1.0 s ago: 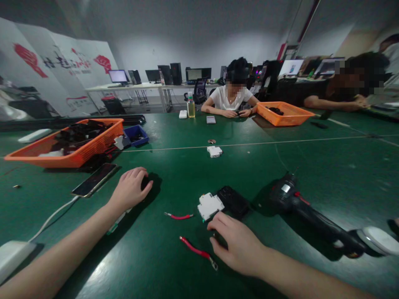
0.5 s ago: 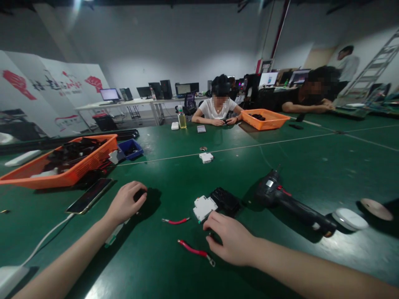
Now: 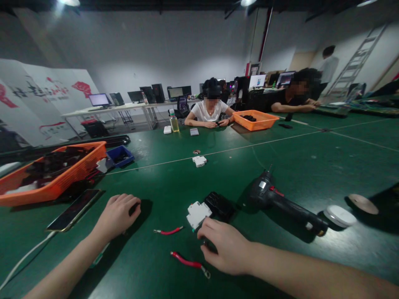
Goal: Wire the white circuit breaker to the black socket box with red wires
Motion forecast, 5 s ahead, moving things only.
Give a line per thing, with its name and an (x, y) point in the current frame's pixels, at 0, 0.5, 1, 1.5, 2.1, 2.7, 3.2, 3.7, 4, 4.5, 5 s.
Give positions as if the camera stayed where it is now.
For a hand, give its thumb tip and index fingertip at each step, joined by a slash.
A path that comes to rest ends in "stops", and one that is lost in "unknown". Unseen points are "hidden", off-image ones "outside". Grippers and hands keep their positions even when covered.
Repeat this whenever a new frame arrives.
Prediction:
white circuit breaker with red wires attached: (100, 255) (100, 255) (100, 255) (100, 255) (100, 255) (100, 255) (100, 255) (100, 255) (100, 255) (101, 246) (103, 243)
left hand: (141, 206)/(141, 204) (141, 206)/(141, 206) (140, 205)/(140, 205) (140, 206)/(139, 207) (142, 209)/(144, 204) (142, 207)/(143, 204) (138, 204)/(141, 203) (136, 204)/(137, 205) (131, 201)/(133, 196) (109, 249)/(115, 231) (103, 255)/(114, 234)

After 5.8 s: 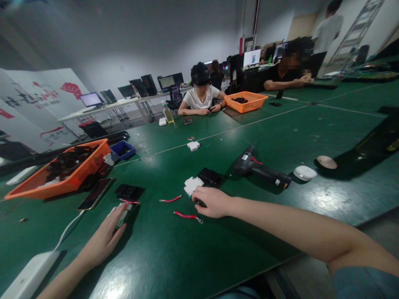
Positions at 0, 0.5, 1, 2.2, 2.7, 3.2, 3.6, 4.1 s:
white circuit breaker with red wires attached: (121, 213) (121, 214) (123, 213) (144, 195) (179, 159) stops
black socket box: (129, 192) (129, 192) (129, 192) (143, 172) (173, 147) stops
left hand: (125, 225)/(126, 204) (118, 231)/(122, 206) (120, 228)/(129, 205) (151, 197)/(155, 181) (185, 162)/(184, 153) (184, 157)/(183, 149) (168, 165)/(168, 158) unknown

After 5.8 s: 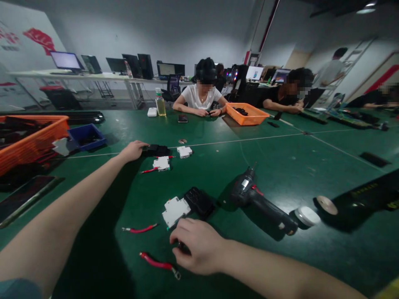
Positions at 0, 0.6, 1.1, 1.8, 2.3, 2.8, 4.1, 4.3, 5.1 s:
black socket box: (199, 202) (199, 202) (199, 202) (199, 202) (200, 191) (208, 191) stops
red wire with ring terminal: (159, 265) (159, 265) (159, 265) (159, 265) (157, 269) (155, 273) (153, 255) (155, 255) (162, 250)
right hand: (175, 253)/(172, 244) (175, 254)/(172, 247) (175, 254)/(172, 248) (175, 250)/(170, 245) (205, 201)/(199, 193) (180, 236)/(173, 229) (172, 266)/(170, 257) (176, 258)/(176, 258) (178, 258)/(181, 264)

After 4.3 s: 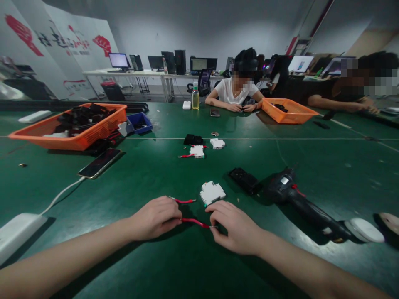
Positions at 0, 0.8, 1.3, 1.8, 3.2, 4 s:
short red wire: (183, 202) (184, 203) (183, 203) (183, 207) (184, 208) (186, 210)
red wire with ring terminal: (196, 222) (200, 220) (205, 208) (201, 211) (202, 213) (204, 215)
left hand: (179, 220)/(182, 219) (176, 213)/(179, 214) (175, 204)/(179, 201) (177, 211)/(178, 210) (177, 214)/(172, 215) (180, 218)/(174, 219)
right hand: (215, 228)/(215, 228) (216, 228)/(218, 234) (220, 219)/(220, 224) (215, 224)/(216, 229) stops

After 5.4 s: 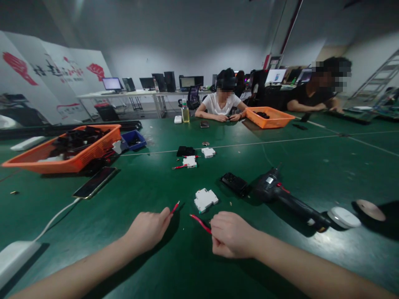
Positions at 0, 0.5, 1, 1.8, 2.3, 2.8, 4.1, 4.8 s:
short red wire: (175, 208) (182, 219) (180, 215) (180, 221) (178, 222) (179, 223) (178, 224) (178, 215)
red wire with ring terminal: (201, 223) (199, 224) (199, 227) (223, 192) stops
left hand: (171, 216)/(166, 220) (179, 224)/(171, 229) (180, 220)/(170, 227) (177, 224)/(168, 231) (177, 226)/(170, 231) (176, 227)/(170, 232) (175, 227)/(169, 232) (172, 220)/(176, 223)
right hand: (215, 237)/(218, 242) (213, 238)/(216, 242) (213, 242)/(217, 245) (227, 202)/(232, 207) (211, 232)/(211, 228) (219, 208)/(223, 211) (213, 212)/(213, 194) (214, 212)/(211, 200)

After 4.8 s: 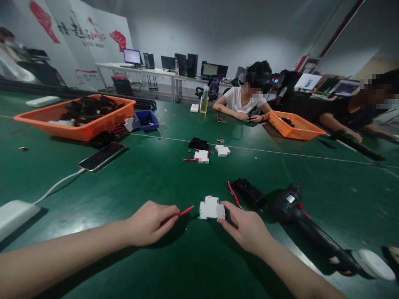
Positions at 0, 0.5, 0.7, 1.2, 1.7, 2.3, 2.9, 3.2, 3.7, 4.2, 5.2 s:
white circuit breaker: (212, 208) (213, 215) (214, 216) (212, 218) (215, 217) (213, 223) (209, 228) (208, 224) (206, 221) stops
short red wire: (184, 213) (187, 217) (188, 216) (188, 218) (188, 218) (188, 225) (186, 228) (187, 227) (186, 223) stops
left hand: (177, 218)/(180, 220) (178, 218)/(184, 215) (178, 219)/(183, 218) (178, 222)/(183, 221) (177, 223)/(184, 218) (178, 226)/(185, 223) (177, 229)/(183, 229) (180, 227)/(183, 226) (180, 223)/(183, 223) (180, 222)/(182, 222) (181, 222)/(187, 218)
right hand: (222, 219)/(221, 204) (222, 225)/(223, 210) (222, 227)/(223, 213) (223, 225)/(220, 210) (222, 225)/(218, 220) (225, 231)/(218, 222) (222, 238)/(217, 227) (220, 234)/(216, 225) (217, 232)/(213, 224) (215, 231)/(211, 224) (215, 233)/(211, 220)

